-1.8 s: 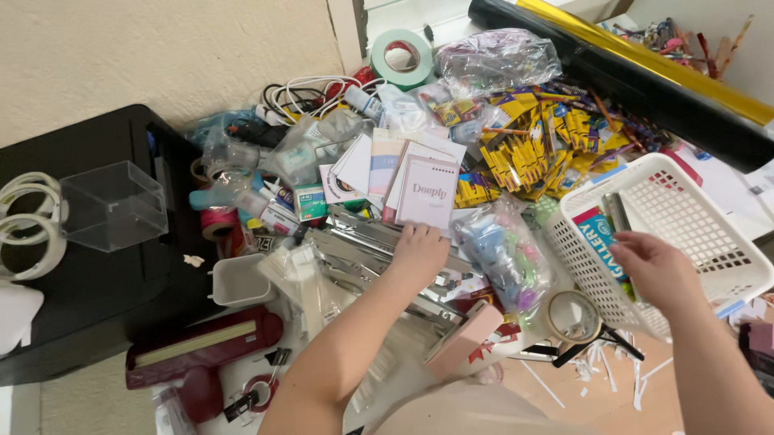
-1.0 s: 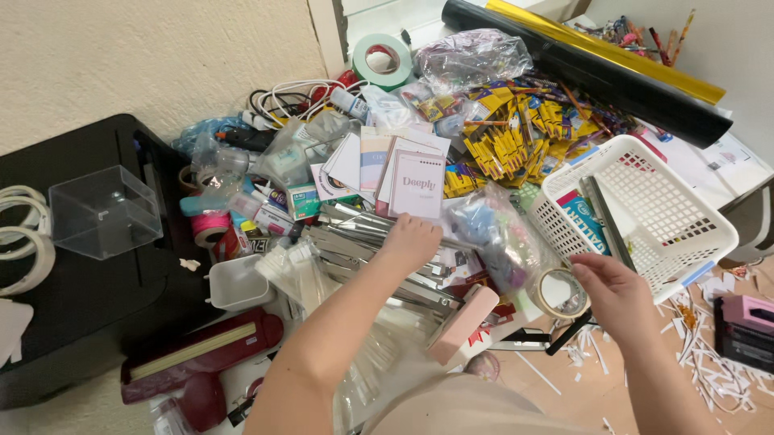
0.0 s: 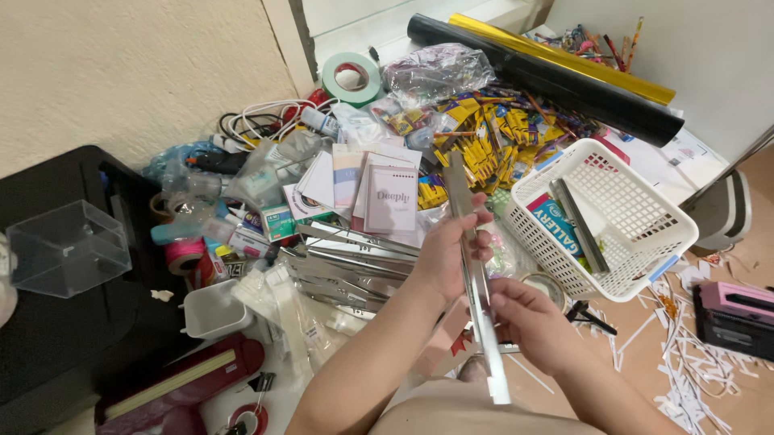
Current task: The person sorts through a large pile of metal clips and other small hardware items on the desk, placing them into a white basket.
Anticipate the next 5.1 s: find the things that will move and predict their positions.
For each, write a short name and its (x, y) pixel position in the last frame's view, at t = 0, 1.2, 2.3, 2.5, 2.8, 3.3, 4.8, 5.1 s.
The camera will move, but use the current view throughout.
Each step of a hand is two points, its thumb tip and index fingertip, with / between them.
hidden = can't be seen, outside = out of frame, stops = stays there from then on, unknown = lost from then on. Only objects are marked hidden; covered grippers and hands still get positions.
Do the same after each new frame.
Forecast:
bunch of long silver metal clips: (475, 275) (477, 274) (483, 281) (482, 281) (483, 289) (488, 287) stops
left hand: (474, 218)/(483, 198) (468, 237)/(461, 216) (490, 257)/(486, 235) (491, 260)/(483, 244) (474, 262)/(480, 243) (501, 265)/(483, 245) (505, 279)/(495, 256) (502, 275)/(492, 253)
right hand: (491, 299)/(477, 296) (529, 298)/(530, 295) (496, 295)/(497, 294) (499, 296)/(502, 297) (533, 286)/(540, 285) (540, 292)/(545, 294) (508, 292)/(516, 296) (521, 294)/(524, 293)

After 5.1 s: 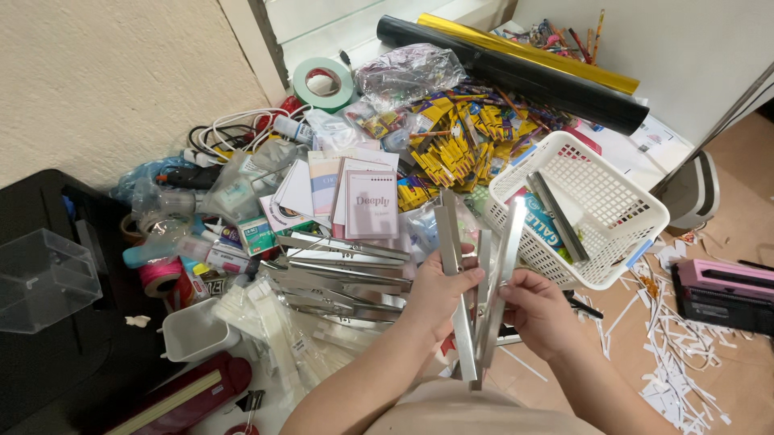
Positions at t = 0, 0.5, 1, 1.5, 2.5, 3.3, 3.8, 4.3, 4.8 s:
bunch of long silver metal clips: (472, 290) (472, 289) (462, 286) (471, 285) (480, 286) (484, 298) (520, 330) (556, 337) (632, 273)
left hand: (482, 272)/(471, 252) (480, 265)/(467, 244) (450, 253)/(470, 242) (474, 265)/(464, 253) (481, 259)/(483, 252) (489, 278)/(495, 274) (532, 320)/(539, 321) (568, 350)/(575, 340) (604, 288)/(601, 286)
right hand: (502, 290)/(505, 289) (496, 311)/(503, 308) (515, 295)/(521, 294) (521, 294)/(524, 293) (497, 304)/(507, 303) (492, 305)/(496, 307) (539, 263)/(529, 250) (581, 284)/(575, 259) (675, 272)/(674, 247)

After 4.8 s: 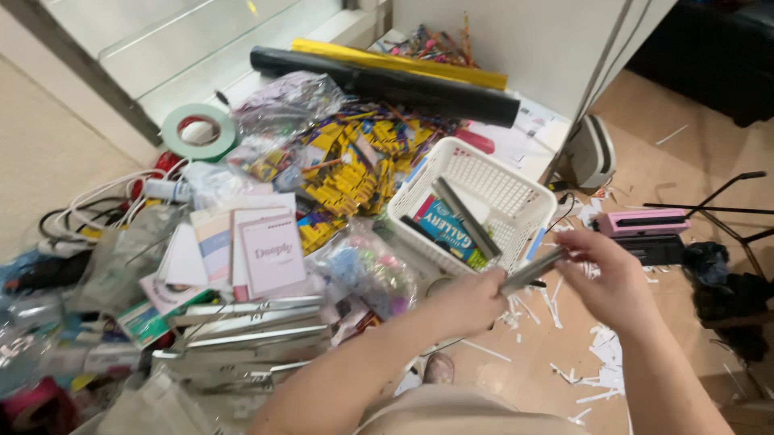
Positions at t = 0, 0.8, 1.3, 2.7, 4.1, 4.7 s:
bunch of long silver metal clips: (522, 275) (472, 217) (460, 206) stops
left hand: (500, 299)/(499, 295) (459, 209)/(465, 197) (441, 218)/(439, 202) (443, 218)/(436, 212) stops
right hand: (559, 266)/(553, 242) (481, 238)/(484, 230) (477, 231)/(483, 236) (474, 241)/(484, 243) (469, 229)/(485, 223) (462, 230)/(480, 222)

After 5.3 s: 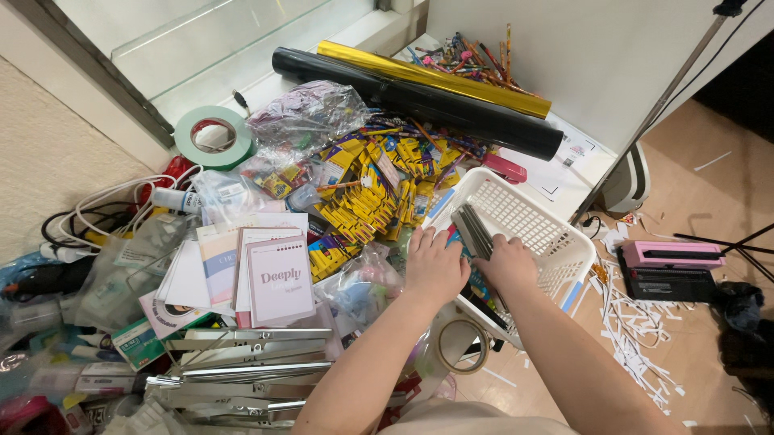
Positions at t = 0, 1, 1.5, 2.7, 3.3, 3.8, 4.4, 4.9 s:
bunch of long silver metal clips: (479, 238) (497, 251) stops
bunch of long silver metal clips: hidden hidden (256, 341) (258, 357) (213, 348) outside outside outside
left hand: (463, 259)/(456, 249) (424, 282)/(423, 269) (299, 342)/(308, 327) (285, 354)/(302, 334) (240, 336)/(255, 328) (246, 434)/(266, 415) outside/(369, 411) outside
right hand: (475, 263)/(498, 249) (513, 255)/(512, 238) (519, 290)/(516, 285) (453, 345)/(445, 341) (447, 353)/(438, 348) (420, 400)/(398, 400) outside outside

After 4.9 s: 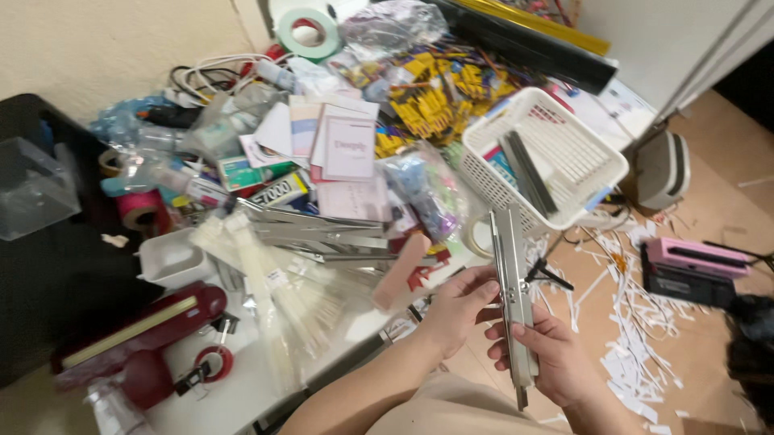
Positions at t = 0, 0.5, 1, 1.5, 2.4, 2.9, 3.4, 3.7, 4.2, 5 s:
bunch of long silver metal clips: (512, 300) (532, 318) (581, 300) (546, 301) (538, 301) (531, 305) (529, 292) (525, 292) (518, 298) (524, 305)
left hand: (496, 282)/(503, 274) (520, 300)/(511, 299) (495, 271)/(486, 259) (510, 281)/(508, 272) (503, 274)/(503, 273) (534, 295)/(521, 279) (526, 287)/(520, 277) (538, 294)/(522, 285) (529, 290)/(517, 281) (524, 295)/(512, 282)
right hand: (512, 326)/(496, 314) (533, 341)/(517, 327) (560, 322)/(558, 308) (528, 334)/(541, 313) (545, 319)/(530, 317) (538, 318)/(521, 314) (543, 310)/(534, 304) (540, 312)/(531, 302) (524, 321)/(532, 314) (522, 326)/(536, 315)

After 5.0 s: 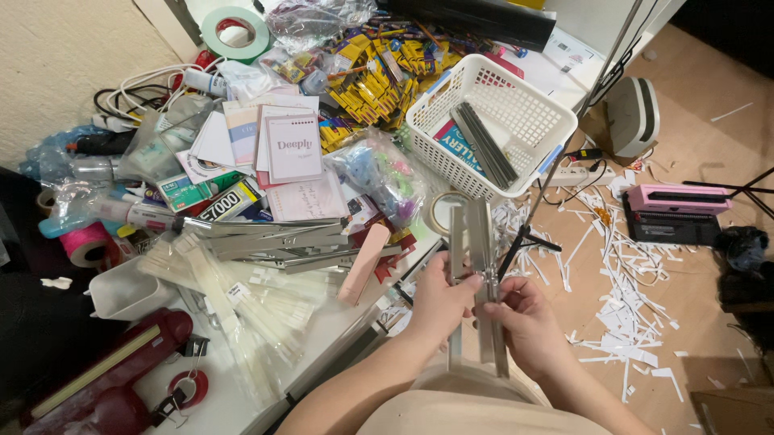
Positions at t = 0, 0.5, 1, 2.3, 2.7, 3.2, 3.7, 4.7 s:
bunch of long silver metal clips: (483, 285) (497, 275) (481, 282) (478, 290) (476, 285) (476, 281) (485, 286) (447, 236)
left hand: (481, 276)/(469, 264) (453, 253)/(455, 257) (445, 258)/(458, 254) (469, 268)/(475, 272) (465, 258)/(473, 257) (478, 258)/(478, 257) (486, 258)/(492, 257) (453, 225)/(458, 214)
right hand: (488, 306)/(501, 292) (493, 295)/(508, 271) (478, 304)/(486, 280) (482, 295)/(480, 282) (490, 298)/(482, 284) (489, 299)/(482, 270) (493, 300)/(489, 280) (489, 318)/(462, 308)

